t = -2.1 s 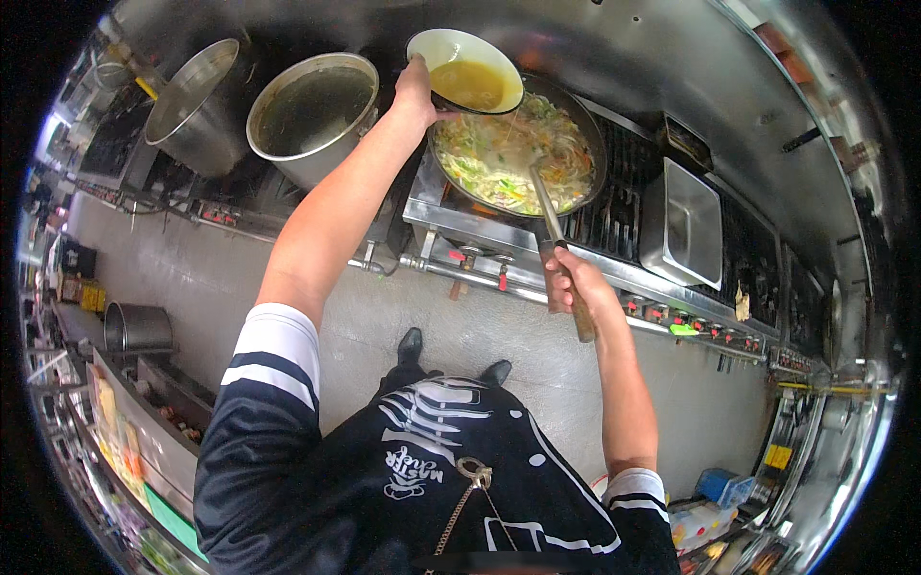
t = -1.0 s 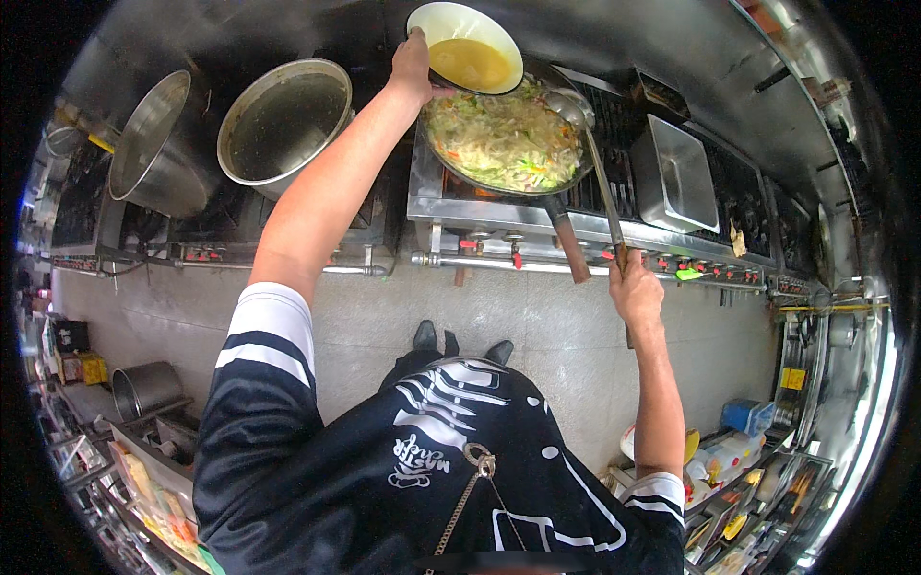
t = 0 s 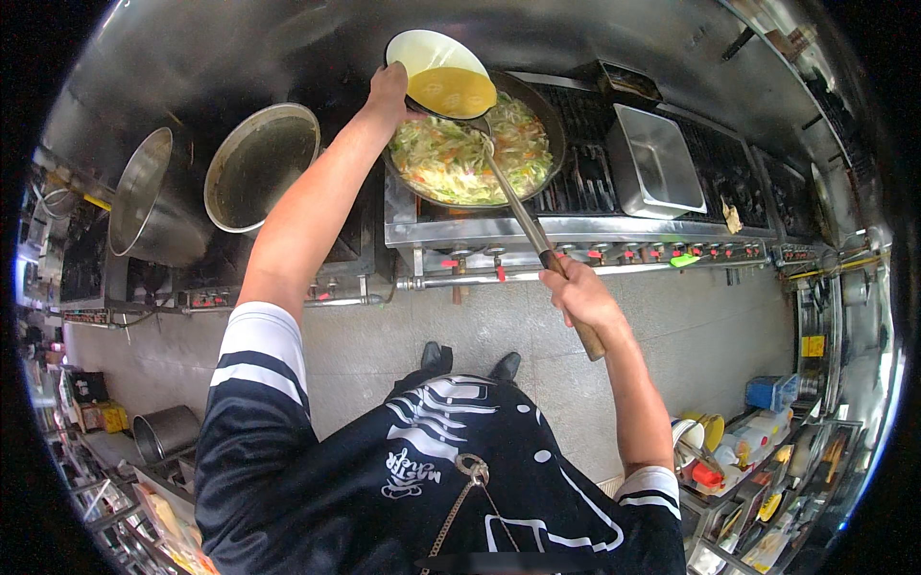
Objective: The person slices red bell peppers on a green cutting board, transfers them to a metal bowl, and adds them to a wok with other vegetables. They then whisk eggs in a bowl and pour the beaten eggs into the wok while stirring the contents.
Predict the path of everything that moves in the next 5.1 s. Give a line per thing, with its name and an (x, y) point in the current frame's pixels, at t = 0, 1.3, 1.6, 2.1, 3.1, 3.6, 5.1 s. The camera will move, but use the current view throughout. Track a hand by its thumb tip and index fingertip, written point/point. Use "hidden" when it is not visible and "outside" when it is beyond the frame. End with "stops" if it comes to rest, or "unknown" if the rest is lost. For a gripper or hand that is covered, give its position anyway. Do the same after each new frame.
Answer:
white bowl of beaten egg: (440, 75) (448, 54) (447, 57) (423, 69) (400, 78) (403, 82) (397, 86)
long metal ladle with wooden handle: (532, 233) (597, 189) (606, 183) (615, 147) (577, 166) (609, 200) (579, 190)
left hand: (406, 65)/(404, 61) (409, 57)/(415, 52) (405, 57)/(409, 54) (388, 75)/(384, 76) (354, 84)/(357, 89) (351, 84)/(359, 90) (348, 93)/(355, 102)
right hand: (544, 272)/(549, 282) (619, 218)/(622, 227) (629, 185)/(626, 204) (634, 144)/(634, 161) (625, 207)/(628, 191) (685, 249)/(687, 230) (603, 194)/(600, 209)

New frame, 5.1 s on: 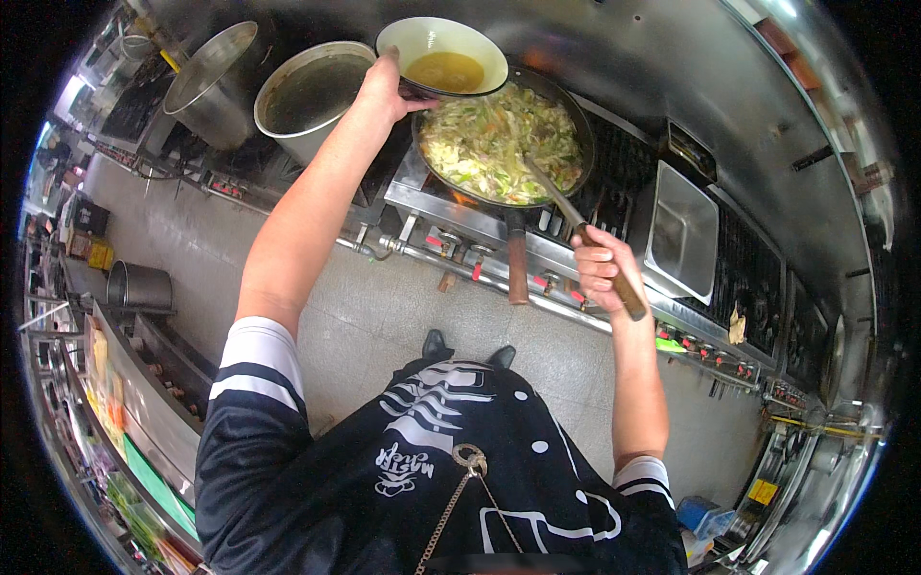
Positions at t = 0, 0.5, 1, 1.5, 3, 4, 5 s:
white bowl of beaten egg: (442, 57) (443, 62) (437, 54) (434, 59) (427, 64) stops
long metal ladle with wooden handle: (568, 214) (618, 220) (605, 220) (553, 193) (550, 259) (540, 203) (623, 242)
left hand: (392, 47)/(402, 60) (395, 51)/(404, 61) (389, 41)/(396, 53) (384, 44)/(395, 58) (376, 49)/(386, 60) (374, 56)/(388, 66) (373, 55)/(377, 62)
right hand: (592, 228)/(581, 240) (637, 244)/(626, 255) (607, 266)/(619, 270) (563, 217)/(555, 228) (579, 325)/(590, 318) (540, 225)/(539, 236) (651, 272)/(640, 284)

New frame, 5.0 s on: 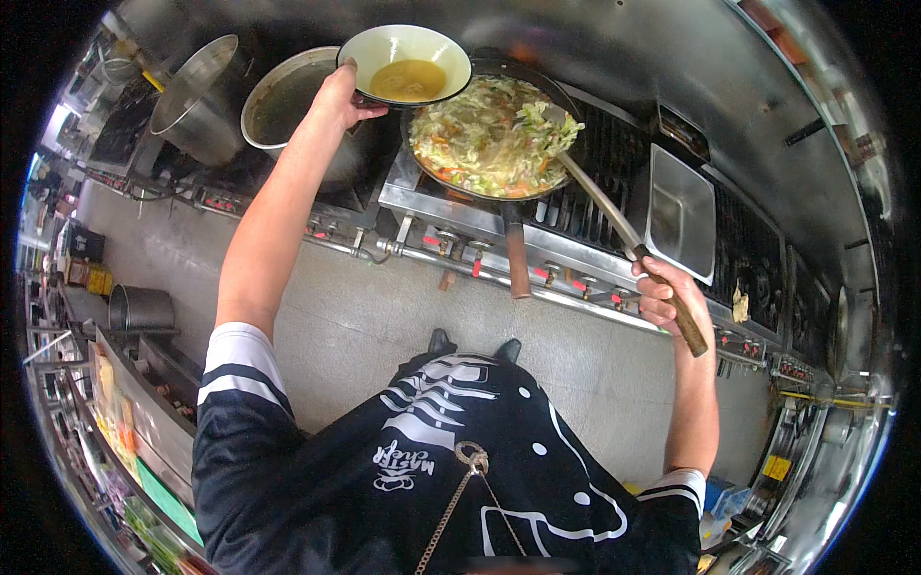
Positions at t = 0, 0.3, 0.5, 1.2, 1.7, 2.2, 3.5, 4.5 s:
white bowl of beaten egg: (404, 65) (422, 60) (429, 59) (414, 68) (414, 80) (372, 102) (406, 100) (405, 107)
long metal ladle with wooden handle: (622, 229) (640, 228) (642, 232) (579, 214) (612, 182) (547, 188) (618, 205) (631, 176)
left hand: (356, 59)/(361, 65) (367, 50)/(377, 61) (374, 46)/(384, 59) (362, 65)/(370, 77) (362, 92)/(371, 102) (323, 118)/(330, 126) (358, 113)/(359, 119) (356, 116)/(353, 121)
right hand: (652, 257)/(642, 270) (661, 267)/(660, 276) (655, 285)/(663, 283) (614, 272)/(619, 261) (626, 229)/(630, 227) (558, 209)/(555, 222) (646, 260)/(649, 259) (654, 231)/(656, 233)

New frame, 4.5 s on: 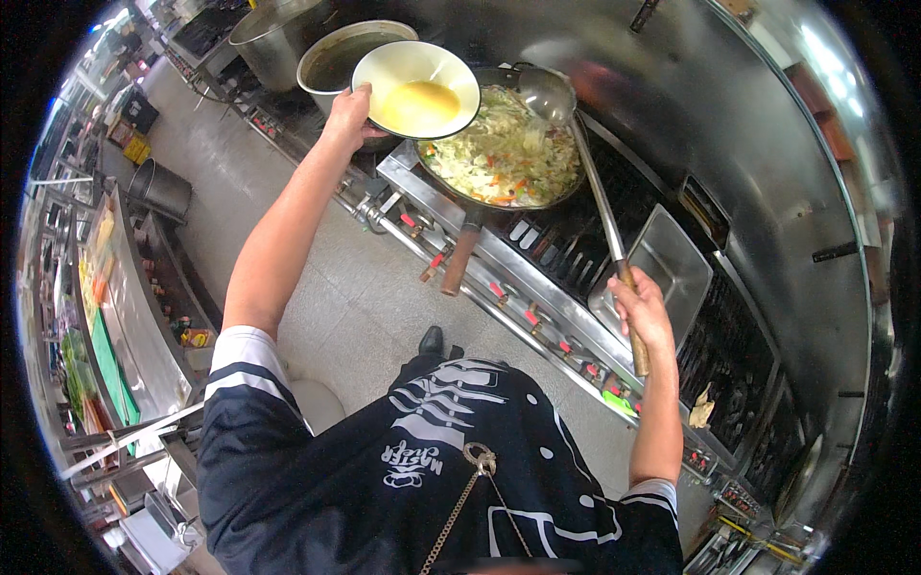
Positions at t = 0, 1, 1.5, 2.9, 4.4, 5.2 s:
white bowl of beaten egg: (416, 89) (431, 95) (424, 68) (423, 99) (490, 113) (523, 65)
long metal ladle with wooden handle: (604, 216) (635, 232) (632, 232) (589, 237) (687, 270) (673, 250)
left hand: (368, 84)/(370, 88) (383, 85)/(385, 91) (375, 59)/(378, 69) (376, 92)/(379, 96) (450, 101)/(447, 103) (493, 51)/(485, 56)
right hand: (609, 280)/(613, 285) (642, 297)/(638, 303) (637, 300)/(633, 305) (589, 304)/(593, 307) (691, 337)/(683, 339) (672, 336)/(667, 338)

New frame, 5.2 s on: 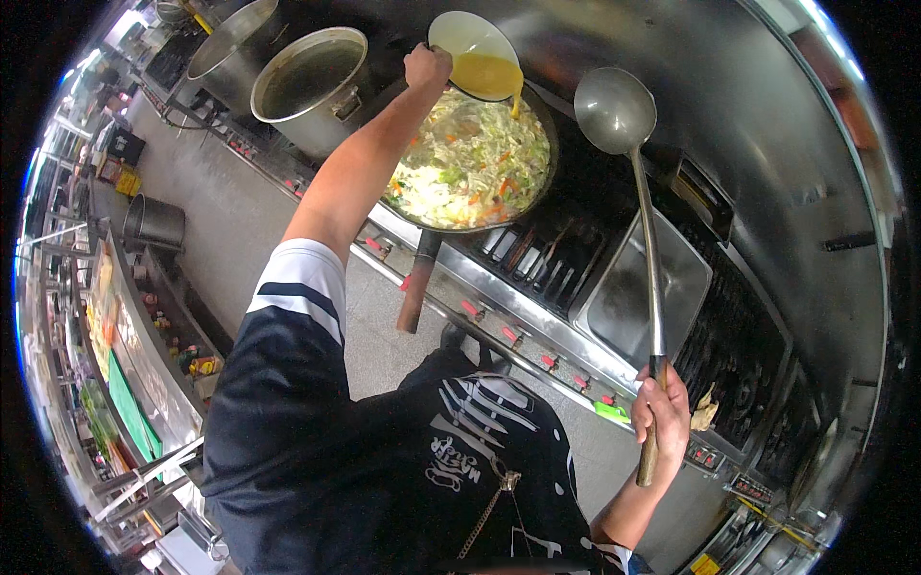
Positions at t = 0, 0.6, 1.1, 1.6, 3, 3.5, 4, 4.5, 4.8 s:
white bowl of beaten egg: (475, 56) (391, 73) (380, 78) (412, 64) (375, 72) (374, 77) (373, 80) (384, 87) (377, 79)
long metal ladle with wooden handle: (653, 273) (629, 254) (586, 243) (579, 273) (493, 232) (477, 249) (538, 243) (557, 253) (515, 283)
left hand: (436, 46)/(431, 53) (350, 72)/(354, 76) (340, 79)/(339, 84) (371, 66)/(373, 74) (331, 76)/(338, 77) (329, 80)/(334, 79) (328, 78)/(332, 78) (338, 81)/(343, 81) (330, 77)/(336, 79)
right hand: (647, 377)/(643, 377) (640, 348)/(633, 351) (604, 314)/(602, 318) (583, 358)/(588, 364) (494, 290)/(517, 290) (518, 272)/(496, 286) (561, 283)/(546, 295) (548, 333)/(565, 330) (523, 365)/(542, 353)

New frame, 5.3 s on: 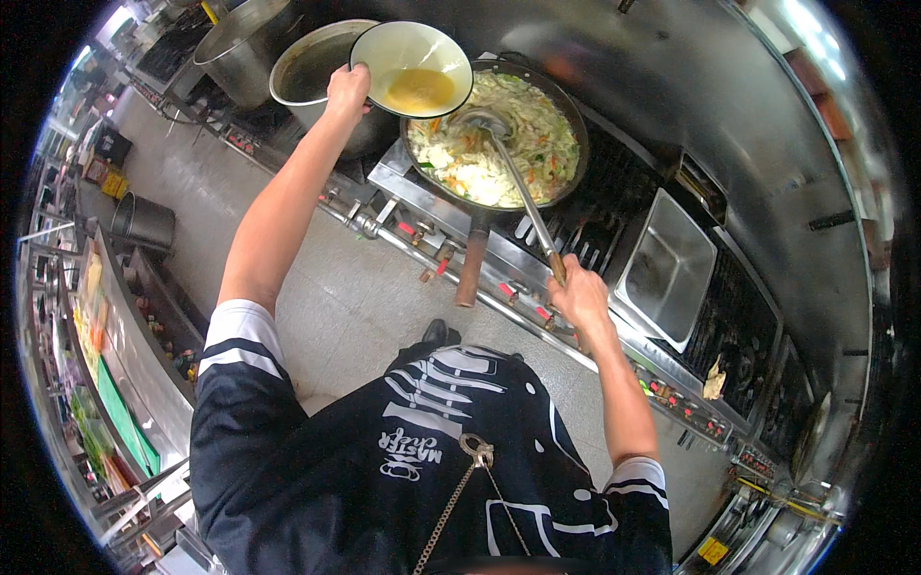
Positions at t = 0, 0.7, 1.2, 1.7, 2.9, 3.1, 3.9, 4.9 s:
white bowl of beaten egg: (412, 69) (419, 75) (434, 71) (424, 69) (432, 62) (430, 62) (429, 65) (459, 54)
long metal ladle with wooden handle: (537, 226) (573, 236) (610, 241) (534, 245) (544, 236) (518, 231) (562, 218) (608, 253)
left hand: (360, 64)/(360, 69) (371, 67)/(372, 73) (387, 62)/(386, 67) (377, 61)/(376, 66) (386, 53)/(384, 60) (382, 52)/(383, 61) (382, 56)/(381, 62) (412, 40)/(409, 46)
right hand: (551, 279)/(566, 272) (600, 272)/(589, 282) (607, 312)/(614, 314) (550, 309)/(563, 303) (546, 301)/(558, 300) (517, 282)/(528, 285) (559, 274)/(570, 282) (596, 324)/(597, 331)

